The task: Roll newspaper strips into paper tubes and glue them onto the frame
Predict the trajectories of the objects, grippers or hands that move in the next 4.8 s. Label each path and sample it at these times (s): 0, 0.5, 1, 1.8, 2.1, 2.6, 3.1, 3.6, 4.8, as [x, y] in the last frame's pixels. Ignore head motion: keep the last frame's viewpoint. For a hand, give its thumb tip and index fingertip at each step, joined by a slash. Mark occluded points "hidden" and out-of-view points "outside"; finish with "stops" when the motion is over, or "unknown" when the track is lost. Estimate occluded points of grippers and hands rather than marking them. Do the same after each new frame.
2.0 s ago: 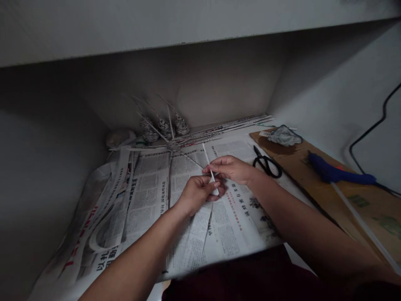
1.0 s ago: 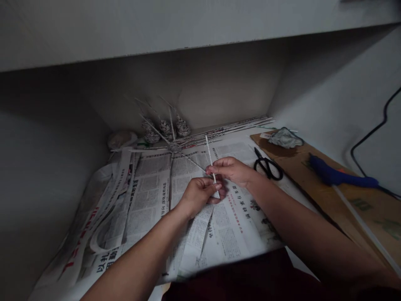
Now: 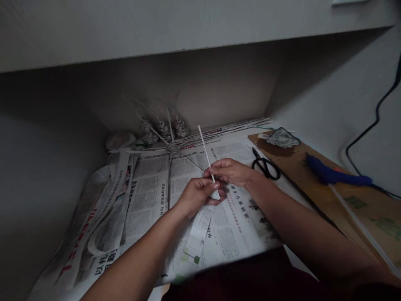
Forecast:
newspaper strip rolled into a thin tube: [211, 173] [214, 167] [208, 168] [207, 168] [208, 164] [208, 163] [210, 158] [209, 156] [208, 151]
right hand: [210, 171]/[205, 176] [206, 169]/[209, 174] [273, 137]/[277, 136] [205, 164]/[201, 169] [206, 164]/[205, 168] [206, 170]/[207, 173] [209, 165]/[208, 167] [207, 167]/[210, 171] [210, 170]/[208, 173]

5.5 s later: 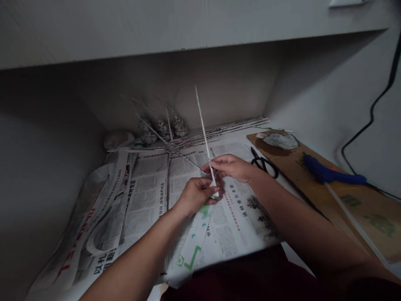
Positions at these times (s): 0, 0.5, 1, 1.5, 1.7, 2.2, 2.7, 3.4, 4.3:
newspaper strip rolled into a thin tube: [207, 149] [206, 149] [207, 148] [207, 147] [206, 148] [204, 143] [202, 144] [200, 140] [197, 143]
right hand: [210, 165]/[204, 170] [210, 167]/[209, 170] [209, 166]/[209, 169] [210, 167]/[210, 171] [209, 169]/[209, 171] [207, 172]/[209, 175] [208, 171]/[209, 173] [256, 138]/[265, 134] [222, 152]/[218, 156]

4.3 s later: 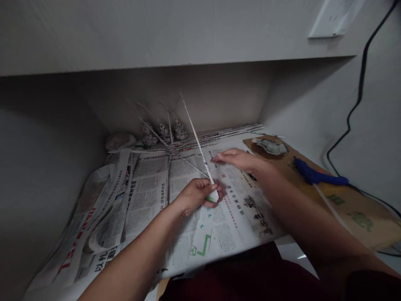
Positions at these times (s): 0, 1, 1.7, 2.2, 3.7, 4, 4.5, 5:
newspaper strip rolled into a thin tube: [199, 145] [209, 147] [208, 147] [210, 144] [209, 140] [210, 136] stops
left hand: [221, 185]/[223, 191] [223, 189]/[223, 196] [222, 190]/[223, 195] [223, 191]/[224, 194] stops
right hand: [221, 154]/[217, 158] [210, 170]/[210, 173] [211, 170]/[208, 173] [211, 168]/[210, 171] [212, 169]/[208, 172] [212, 168]/[209, 170] [211, 166]/[209, 169] [213, 164]/[212, 168]

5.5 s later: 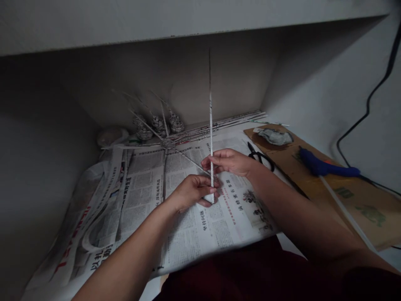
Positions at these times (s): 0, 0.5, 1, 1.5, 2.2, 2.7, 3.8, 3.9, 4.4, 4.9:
newspaper strip rolled into a thin tube: [211, 125] [219, 124] [234, 121] [250, 156] [262, 206] [241, 201] [211, 224] [212, 213] [215, 221] [202, 213]
left hand: [218, 191]/[220, 187] [216, 189]/[218, 185] [199, 178]/[201, 172] [149, 188]/[150, 178] [153, 171]/[154, 172] [131, 161]/[136, 163] [136, 158]/[140, 159] stops
right hand: [208, 158]/[206, 162] [209, 155]/[212, 159] [208, 151]/[209, 156] [177, 180]/[175, 177] [188, 189]/[182, 183] [228, 209]/[224, 196] [209, 213]/[207, 234] [203, 216]/[203, 220] [200, 206]/[194, 229] [186, 204]/[189, 213]

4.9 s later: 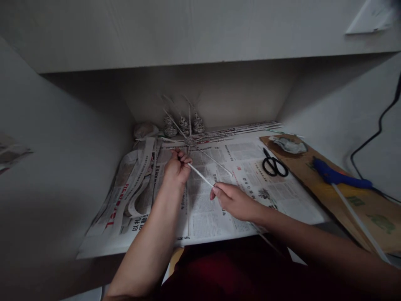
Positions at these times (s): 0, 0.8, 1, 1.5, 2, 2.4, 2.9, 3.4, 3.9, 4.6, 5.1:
newspaper strip rolled into a thin tube: [226, 197] [228, 202] [224, 192] [225, 192] [233, 195] [235, 194] [237, 194] [231, 195] [243, 180] [241, 184] [236, 190]
left hand: [173, 148]/[178, 151] [179, 150]/[184, 152] [181, 149]/[186, 149] [182, 149]/[187, 150] [193, 146]/[197, 150] [197, 149]/[200, 148] [196, 147]/[200, 147] [192, 146]/[196, 148] [168, 147]/[175, 146] stops
right hand: [214, 188]/[215, 197] [210, 179]/[205, 189] [204, 179]/[207, 184] [203, 175]/[206, 178] [209, 170]/[208, 179] [211, 168]/[211, 177] [210, 165]/[210, 176] [212, 165]/[208, 179] [257, 191]/[258, 194] [259, 194]/[254, 205] [237, 192]/[237, 198]

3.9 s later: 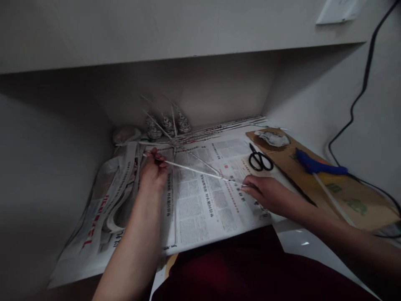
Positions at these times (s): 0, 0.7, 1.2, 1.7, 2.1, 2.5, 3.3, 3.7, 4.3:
newspaper strip rolled into a thin tube: [229, 180] [226, 184] [222, 190] [216, 186] [215, 192] [217, 198] [218, 201] [219, 197] [220, 196]
left hand: [148, 151]/[155, 150] [148, 150]/[154, 149] [149, 149]/[156, 149] [152, 150]/[159, 149] [155, 148]/[162, 147] [161, 148]/[169, 148] [168, 149]/[176, 150] [178, 151]/[182, 149] [182, 154]/[185, 150]
right hand: [243, 190]/[244, 192] [244, 192]/[241, 203] [223, 192]/[223, 198] [215, 189]/[217, 193] [211, 183]/[204, 201] [203, 183]/[202, 199] [196, 176]/[193, 191] [195, 171]/[198, 183] [195, 170]/[194, 181]

